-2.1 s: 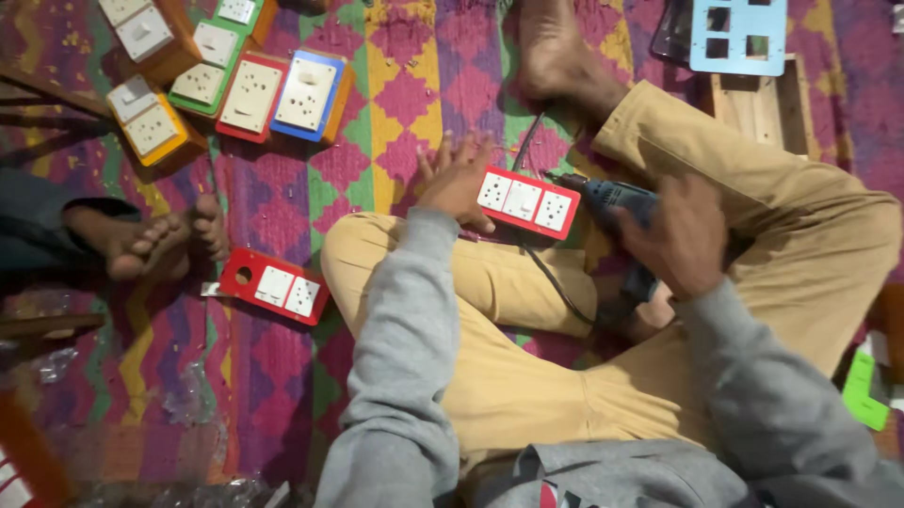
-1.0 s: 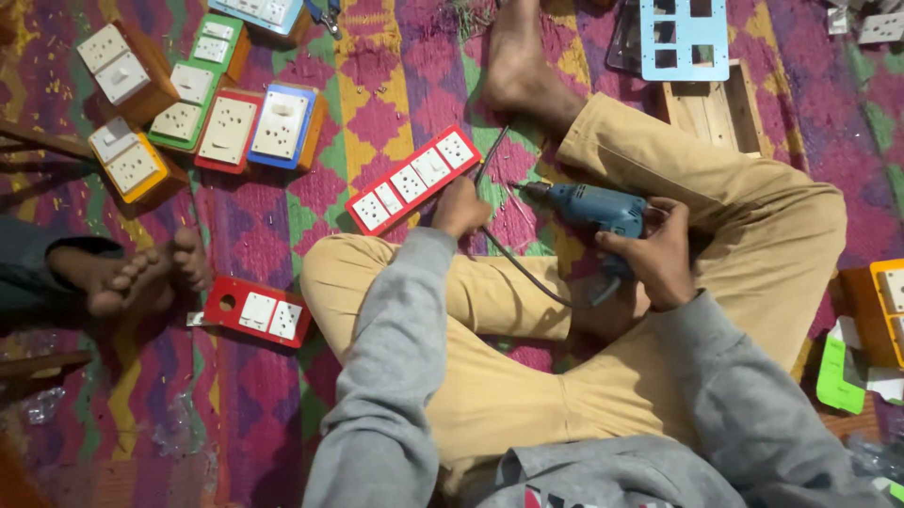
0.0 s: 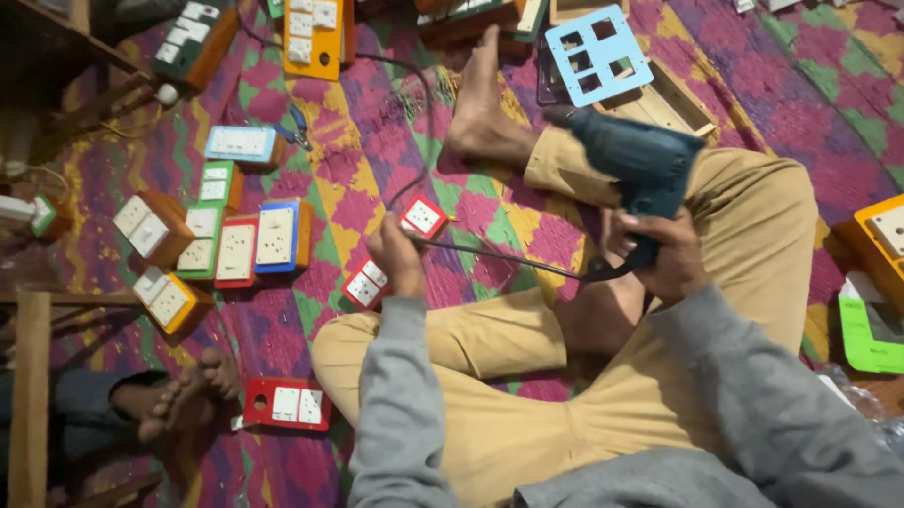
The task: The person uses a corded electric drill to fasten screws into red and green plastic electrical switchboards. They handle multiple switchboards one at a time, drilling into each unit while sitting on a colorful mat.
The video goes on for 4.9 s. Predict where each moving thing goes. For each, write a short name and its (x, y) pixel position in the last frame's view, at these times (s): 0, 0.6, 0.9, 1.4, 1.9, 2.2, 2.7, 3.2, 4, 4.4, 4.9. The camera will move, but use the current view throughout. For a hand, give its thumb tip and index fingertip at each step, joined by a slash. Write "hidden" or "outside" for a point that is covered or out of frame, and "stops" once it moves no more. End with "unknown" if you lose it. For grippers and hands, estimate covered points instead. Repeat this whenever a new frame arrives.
blue corded electric drill: (638, 158) outside (831, 208) (726, 222) (647, 233) (665, 273) (735, 271) hidden hidden (556, 263) (563, 266)
long red switchboard plate with white sockets: (395, 251) (395, 251) (395, 251) (385, 238) (496, 237) (510, 244) (497, 228) (446, 218) (459, 228) (458, 243) (469, 241)
long open wooden box: hidden hidden hidden hidden hidden (524, 213) (522, 254) stops
left hand: (386, 213)/(404, 224) outside/(698, 2) (517, 188)/(490, 185) (402, 261)/(354, 231) (509, 273)/(471, 235) (517, 278)/(489, 234) (506, 253)/(463, 218) (394, 233)/(456, 214) (468, 236)/(438, 237) (460, 246)/(435, 249) (471, 251)/(442, 244)
right hand: (631, 219)/(619, 199) outside (485, 160)/(504, 88) (343, 144)/(347, 81) (559, 216)/(572, 145) (703, 323)/(704, 257) (704, 299)/(711, 273) (409, 171)/(407, 150) (445, 191)/(433, 162) (578, 301)/(576, 282) (583, 307)/(578, 288)

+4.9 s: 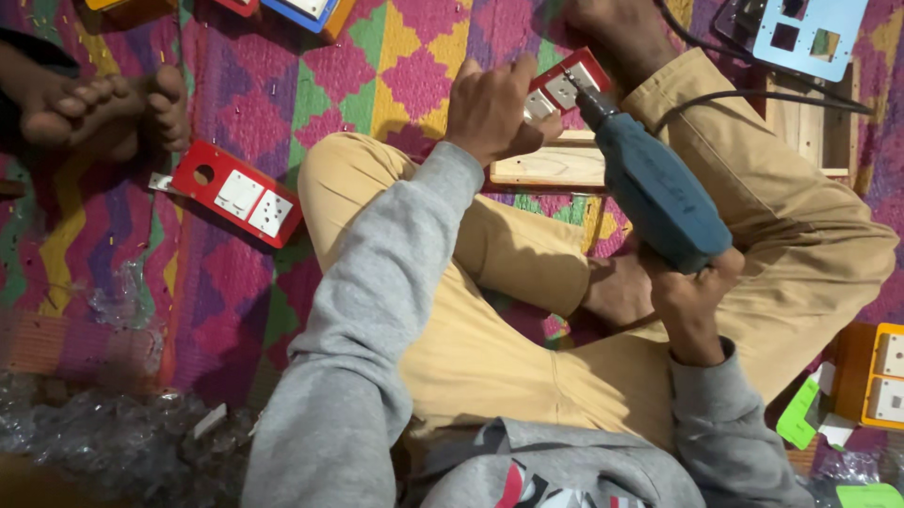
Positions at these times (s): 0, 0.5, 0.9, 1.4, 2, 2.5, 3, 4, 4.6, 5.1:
blue corded electric drill: (658, 189) (652, 185) (653, 183) (637, 188) (643, 192) (652, 193) (657, 191) (648, 190) (642, 193) (634, 194)
long red switchboard plate with white sockets: (534, 107) (535, 95) (530, 96) (539, 97) (543, 106) (560, 106) (559, 105) (544, 105) (543, 108) (537, 110)
left hand: (555, 115)/(526, 84) (557, 111)/(527, 65) (558, 112)/(537, 61) (556, 118)/(553, 51) (557, 121)/(557, 55) (551, 115)/(537, 25) (551, 120)/(529, 27) (545, 107)/(537, 43) (548, 110)/(540, 60) (544, 117)/(535, 60)
right hand: (645, 243)/(657, 222) (645, 241)/(651, 224) (642, 240)/(648, 219) (629, 241)/(639, 219) (619, 246)/(633, 226) (625, 243)/(644, 221) (632, 243)/(652, 215) (632, 244)/(646, 221) stops

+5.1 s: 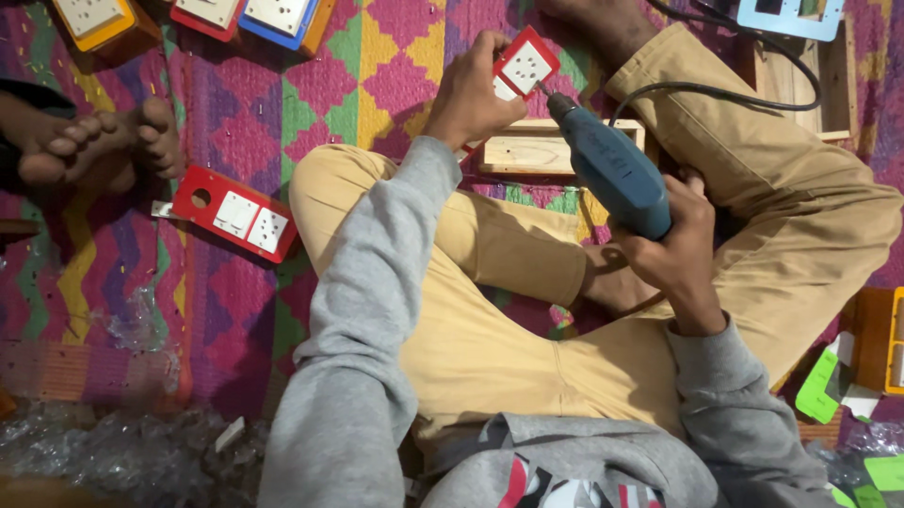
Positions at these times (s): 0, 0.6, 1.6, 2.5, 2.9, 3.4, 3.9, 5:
blue corded electric drill: (616, 169) (620, 170) (622, 173) (619, 173) (618, 175) (617, 177) (607, 224) (607, 225)
long red switchboard plate with white sockets: (500, 92) (499, 94) (494, 99) (495, 99) (496, 101) (498, 98) (495, 92) (459, 108)
left hand: (522, 101)/(506, 44) (524, 107)/(508, 43) (515, 103)/(523, 64) (518, 103)/(523, 62) (519, 107)/(522, 68) (515, 103)/(522, 79) (497, 101)/(498, 61) (487, 100)/(482, 46)

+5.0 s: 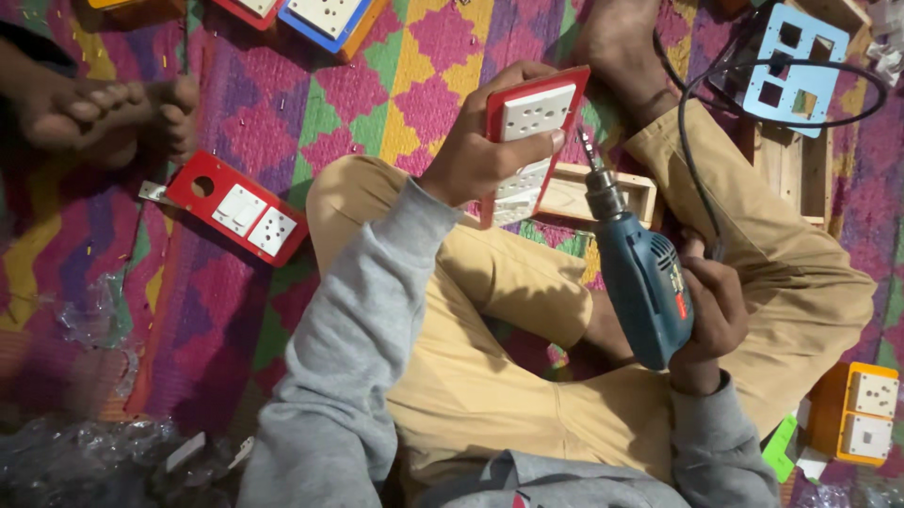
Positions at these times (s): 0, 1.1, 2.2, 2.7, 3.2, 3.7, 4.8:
blue corded electric drill: (643, 282) (686, 237) (622, 245) (635, 245) (640, 251) (647, 273) (641, 276)
long red switchboard plate with white sockets: (528, 148) (527, 129) (530, 140) (532, 143) (537, 147) (553, 157) (556, 156)
left hand: (559, 145)/(564, 93) (557, 128)/(544, 59) (540, 120)/(516, 53) (547, 129)/(520, 52) (553, 131)/(536, 55) (582, 139)/(578, 68) (581, 109)/(566, 119)
right hand: (667, 280)/(684, 265) (655, 279)/(680, 247) (624, 282)/(640, 258) (633, 290)/(642, 266) (633, 296)/(651, 269) (670, 300)/(687, 277) (640, 324)/(658, 292)

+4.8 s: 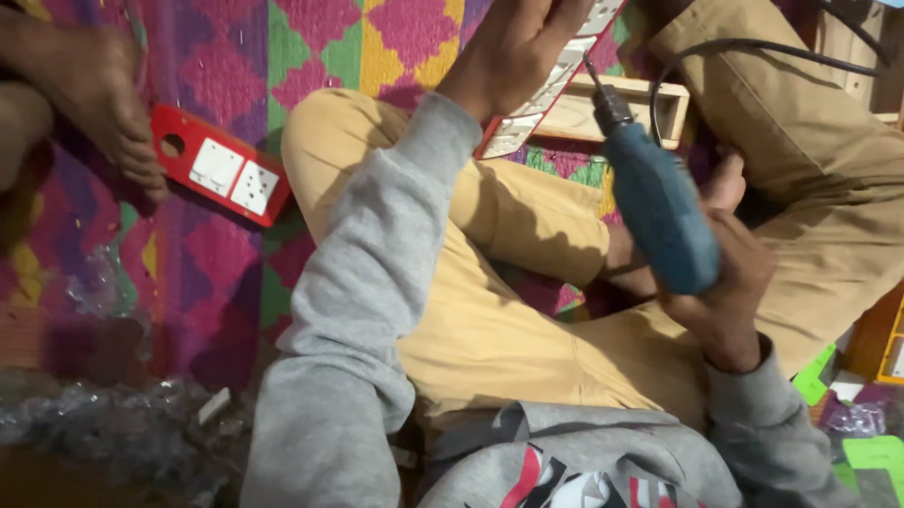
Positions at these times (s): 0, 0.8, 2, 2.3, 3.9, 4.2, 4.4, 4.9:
blue corded electric drill: (660, 205) (639, 203) (638, 205) (645, 200) (633, 203) (622, 210) stops
left hand: (587, 2)/(570, 18) outside/(558, 21) (596, 35)/(598, 28) (584, 31)/(599, 12) (590, 5)/(579, 18) (587, 11)/(582, 21) unknown
right hand: (657, 258)/(679, 221) (636, 250)/(656, 228) (632, 260)/(653, 244) (638, 252)/(662, 240) (637, 260)/(641, 237) (616, 263)/(655, 230) (624, 252)/(676, 231) (652, 282)/(679, 243)

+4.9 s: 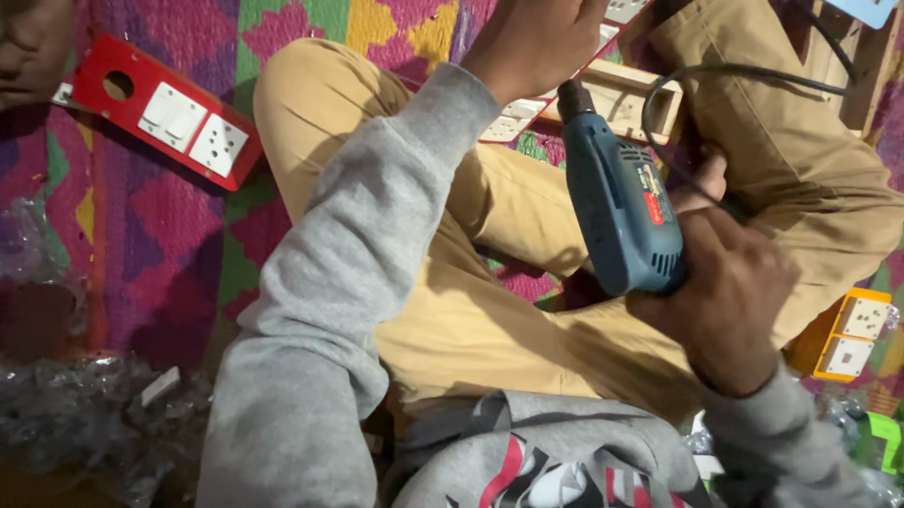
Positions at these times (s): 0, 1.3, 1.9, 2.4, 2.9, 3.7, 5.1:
blue corded electric drill: (620, 202) (636, 193) (639, 184) (626, 191) (622, 189) (620, 178) (596, 180)
long red switchboard plate with white sockets: (565, 63) (546, 58) (547, 53) hidden hidden (535, 49) (547, 54)
left hand: outside/(590, 5) (548, 5)/(534, 14) outside/(542, 19) unknown
right hand: (644, 277)/(675, 241) (633, 242)/(651, 239) (643, 246)/(652, 231) (634, 247)/(638, 233) (630, 243)/(637, 232) (623, 230)/(636, 218) (596, 229)/(611, 219)

